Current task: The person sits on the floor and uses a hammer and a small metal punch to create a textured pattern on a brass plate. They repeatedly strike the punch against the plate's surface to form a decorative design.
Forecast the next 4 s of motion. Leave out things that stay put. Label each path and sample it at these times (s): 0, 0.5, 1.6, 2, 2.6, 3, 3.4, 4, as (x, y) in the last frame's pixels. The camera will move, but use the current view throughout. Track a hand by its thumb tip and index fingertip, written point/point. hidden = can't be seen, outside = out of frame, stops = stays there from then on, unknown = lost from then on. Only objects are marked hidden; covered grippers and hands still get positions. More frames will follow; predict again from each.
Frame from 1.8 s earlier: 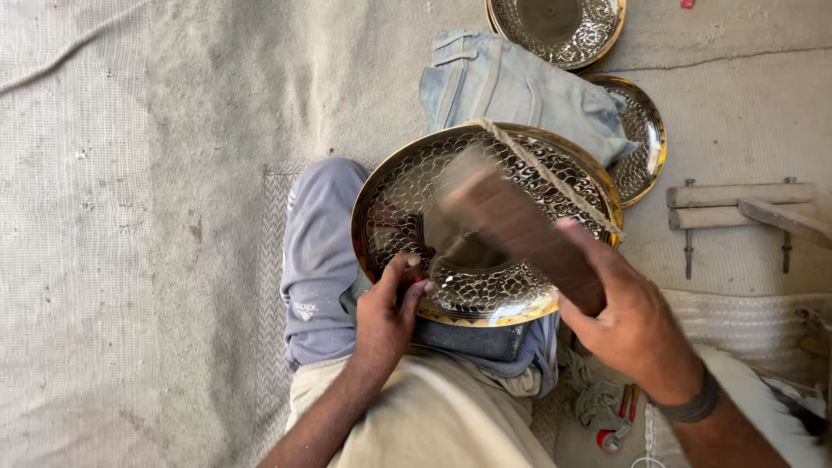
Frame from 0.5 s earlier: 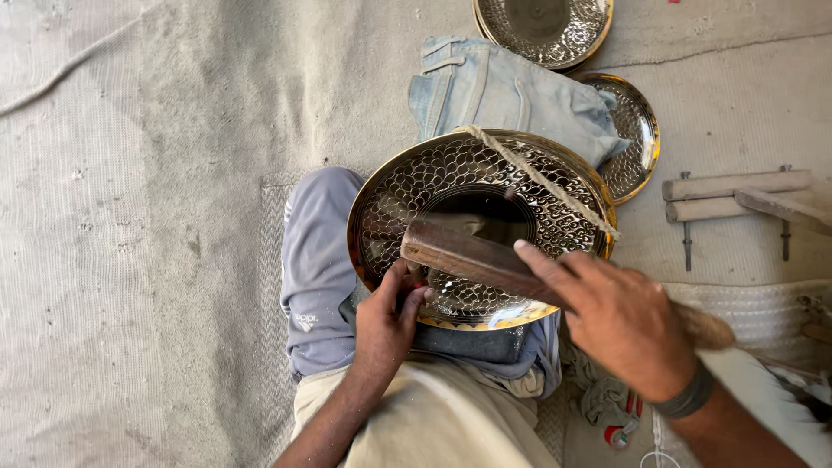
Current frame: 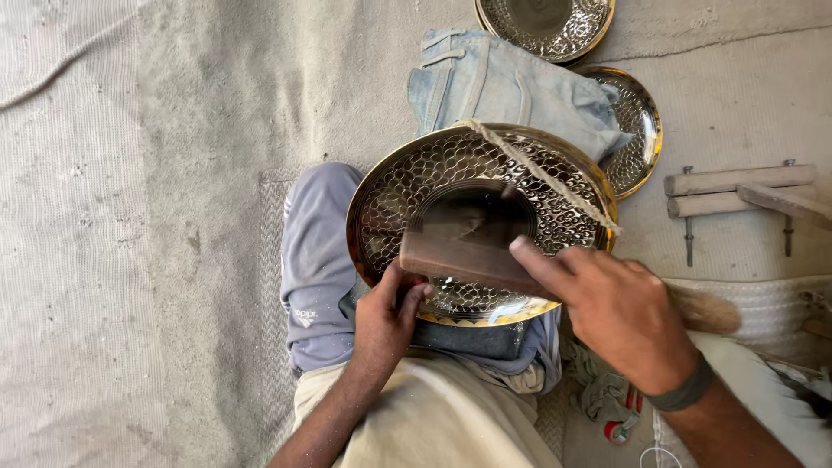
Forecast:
large patterned brass plate: (480, 224) (480, 224) (456, 227) (481, 222) stops
wooden mallet stick: (546, 277) (533, 274) (618, 259) (622, 297) (531, 282) (550, 293) (527, 280) (537, 290)
small punch with red band: (413, 277) (415, 272) (313, 254) (362, 284) (416, 264) stops
left hand: (425, 287)/(413, 260) (423, 285)/(408, 254) (337, 253)/(324, 249) (365, 296)/(362, 271) (426, 281)/(416, 251) stops
right hand: (580, 283)/(521, 236) (546, 317)/(528, 236) (547, 297)/(586, 265) (555, 325)/(589, 296) (548, 319)/(563, 269) (560, 313)/(548, 251) (546, 317)/(552, 254) (551, 313)/(554, 253)

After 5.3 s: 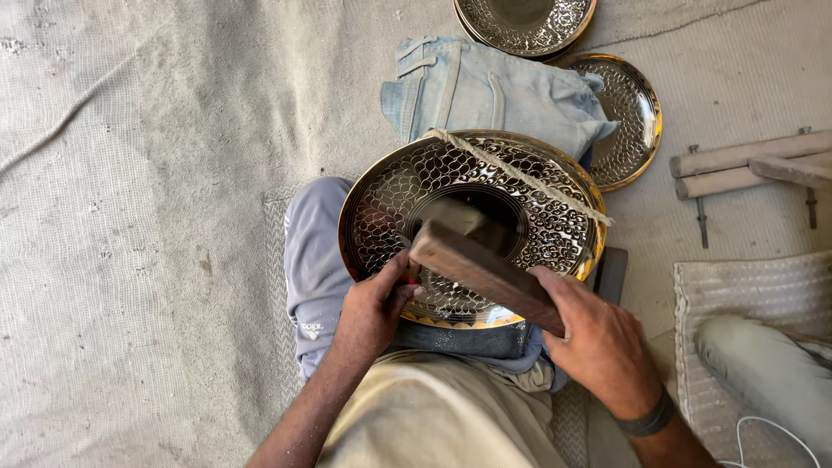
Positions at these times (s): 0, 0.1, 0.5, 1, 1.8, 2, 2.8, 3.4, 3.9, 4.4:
wooden mallet stick: (520, 291) (540, 302) (516, 278) (537, 287) (536, 277) (537, 250) (526, 260) (546, 285) (522, 279) (540, 292)
small punch with red band: (412, 274) (410, 275) (393, 271) (394, 272) (401, 269) (403, 266) (407, 267) stops
left hand: (417, 289)/(410, 253) (417, 289)/(410, 252) (407, 286)/(394, 262) (409, 283)/(397, 258) (409, 283)/(399, 257) (412, 283)/(401, 257) (414, 284)/(403, 258) (416, 285)/(405, 254) stops
right hand: (543, 329)/(537, 261) (550, 333)/(544, 265) (529, 327)/(545, 271) (559, 306)/(526, 245) (554, 317)/(554, 244) (539, 291)/(559, 227) (533, 303)/(541, 240) (557, 307)/(545, 241) (540, 320)/(538, 252) (559, 319)/(541, 248)

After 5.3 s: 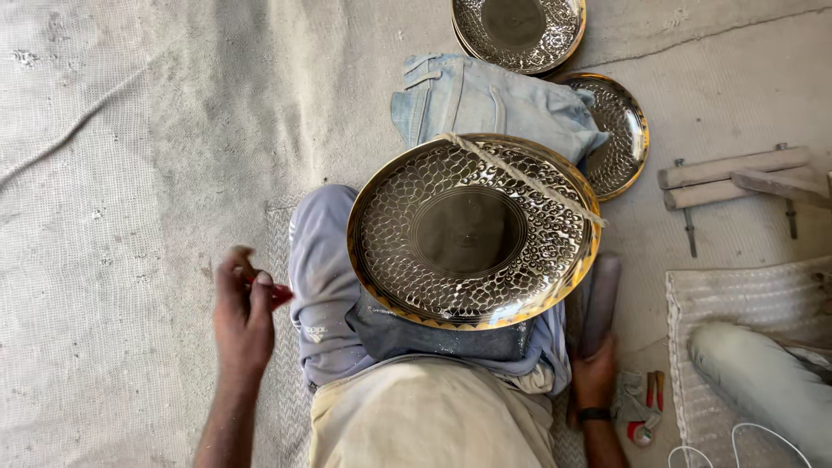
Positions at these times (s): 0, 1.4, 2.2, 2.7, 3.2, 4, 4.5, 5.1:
large patterned brass plate: (473, 231) (468, 257) (461, 276) (465, 266) (380, 285) (455, 207) stops
wooden mallet stick: (598, 312) hidden (597, 342) (554, 289) (554, 289) (554, 289) (595, 269) (622, 304)
small punch with red band: (266, 289) (396, 189) (401, 159) (398, 172) (279, 199) (302, 113) (381, 246) (464, 257)
twisted rope: (524, 178) (524, 178) (518, 201) (510, 218) (410, 253) (490, 154) stops
left hand: (265, 274)/(252, 251) (399, 208)/(390, 180) (425, 200)/(396, 180) (422, 200)/(401, 174) (324, 237)/(294, 220) (318, 130)/(310, 108) (386, 257)/(375, 214) (465, 279)/(472, 244)
right hand: (576, 339)/(610, 317) (577, 291)/(576, 278) (593, 294)/(578, 289) (597, 248)/(593, 230) (493, 283)/(519, 257) (578, 227)/(597, 208) (552, 322)/(569, 305) (584, 324)/(598, 319)

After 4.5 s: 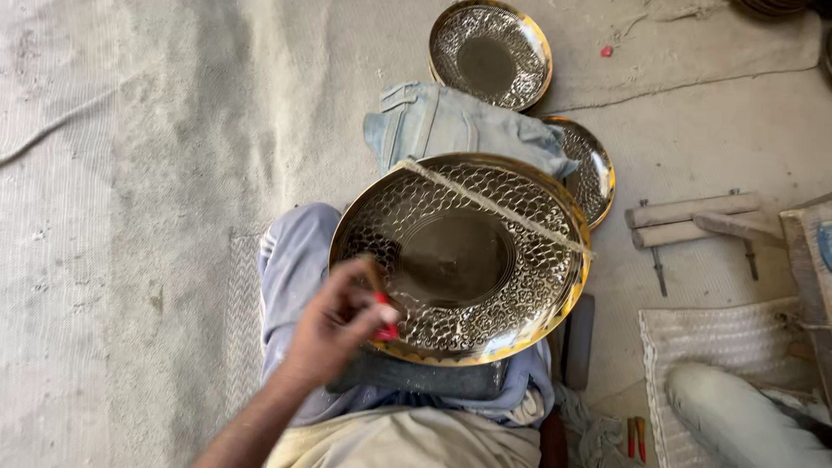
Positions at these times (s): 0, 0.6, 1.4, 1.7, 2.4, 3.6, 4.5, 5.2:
wooden mallet stick: (578, 344) (612, 381) (585, 372) (599, 402) (572, 383) (589, 341) (572, 363) (614, 371)
small punch with red band: (381, 302) (464, 320) (474, 318) (471, 318) (470, 323) (472, 325) (474, 327) (464, 316)
left hand: (386, 313)/(378, 269) (464, 343)/(474, 307) (469, 337)/(480, 299) (469, 338)/(481, 299) (467, 342)/(484, 305) stops
right hand: (534, 400)/(550, 383) (570, 402)/(583, 398) (604, 383)/(613, 337) (596, 393)/(624, 342) (594, 393)/(620, 346) (595, 370)/(611, 326) (595, 387)/(616, 337) (582, 400)/(616, 371)

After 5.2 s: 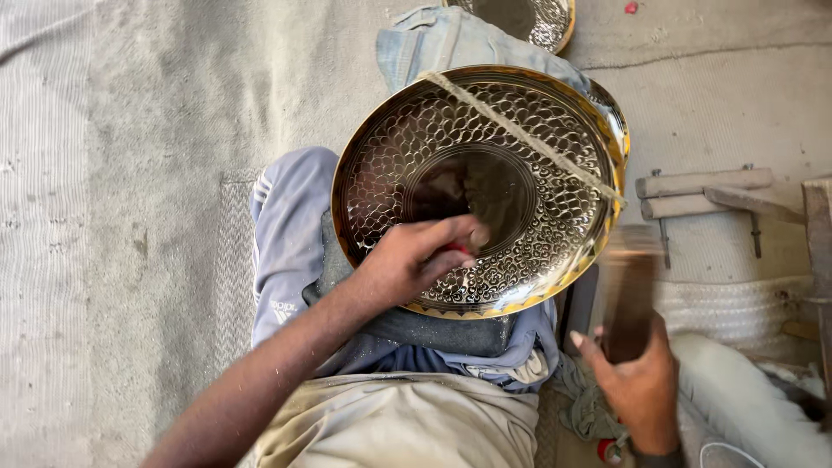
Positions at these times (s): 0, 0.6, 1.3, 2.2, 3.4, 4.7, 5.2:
wooden mallet stick: (628, 302) (594, 376) (603, 374) (629, 387) (625, 367) (633, 316) (618, 229)
small punch with red band: (468, 243) (493, 304) (492, 303) (496, 304) (496, 301) (425, 255) (447, 251)
left hand: (475, 272)/(489, 236) (471, 311)/(522, 302) (469, 313)/(519, 304) (472, 311)/(520, 302) (475, 309)/(524, 296) (447, 264)/(431, 234) (451, 269)/(446, 237)
right hand: (582, 338)/(620, 309) (540, 382)/(577, 367) (542, 379)/(572, 365) (562, 373)/(591, 374) (558, 382)/(589, 361) (568, 355)/(609, 340) (613, 308)/(610, 242)

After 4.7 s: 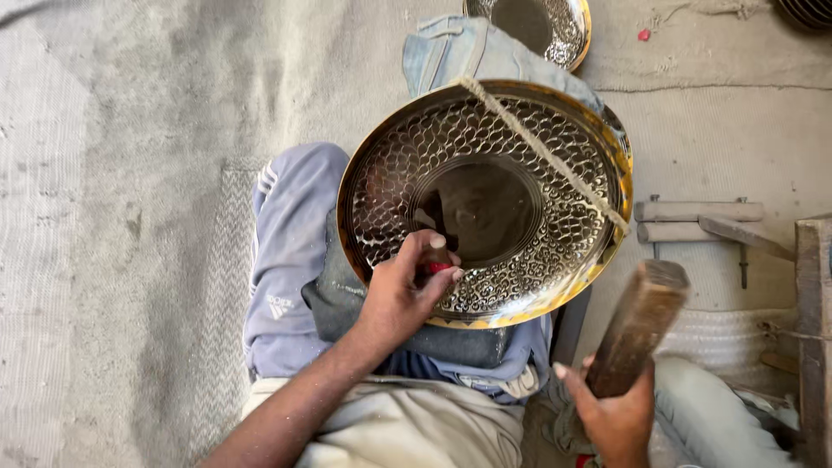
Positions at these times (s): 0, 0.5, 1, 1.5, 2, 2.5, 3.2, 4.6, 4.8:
wooden mallet stick: (632, 335) (628, 250) (595, 272) (592, 297) (648, 257) (710, 260) (592, 298) (598, 336) (611, 347)
small punch with red band: (437, 261) (458, 259) (459, 259) (455, 265) (457, 258) (470, 268) (470, 272) (482, 285) (486, 282)
left hand: (458, 272)/(444, 241) (461, 277)/(459, 245) (461, 276)/(464, 243) (460, 277)/(464, 244) (460, 277)/(460, 244) (468, 288)/(475, 252) (469, 289)/(481, 252) (476, 301)/(498, 262) (475, 301)/(502, 263)
right hand: (566, 370)/(607, 357) (618, 327)/(620, 262) (621, 325)/(625, 253) (632, 331)/(630, 262) (636, 327)/(636, 267) (619, 325)/(642, 290) (617, 346)/(632, 281) (572, 381)/(602, 346) (572, 374)/(604, 337)

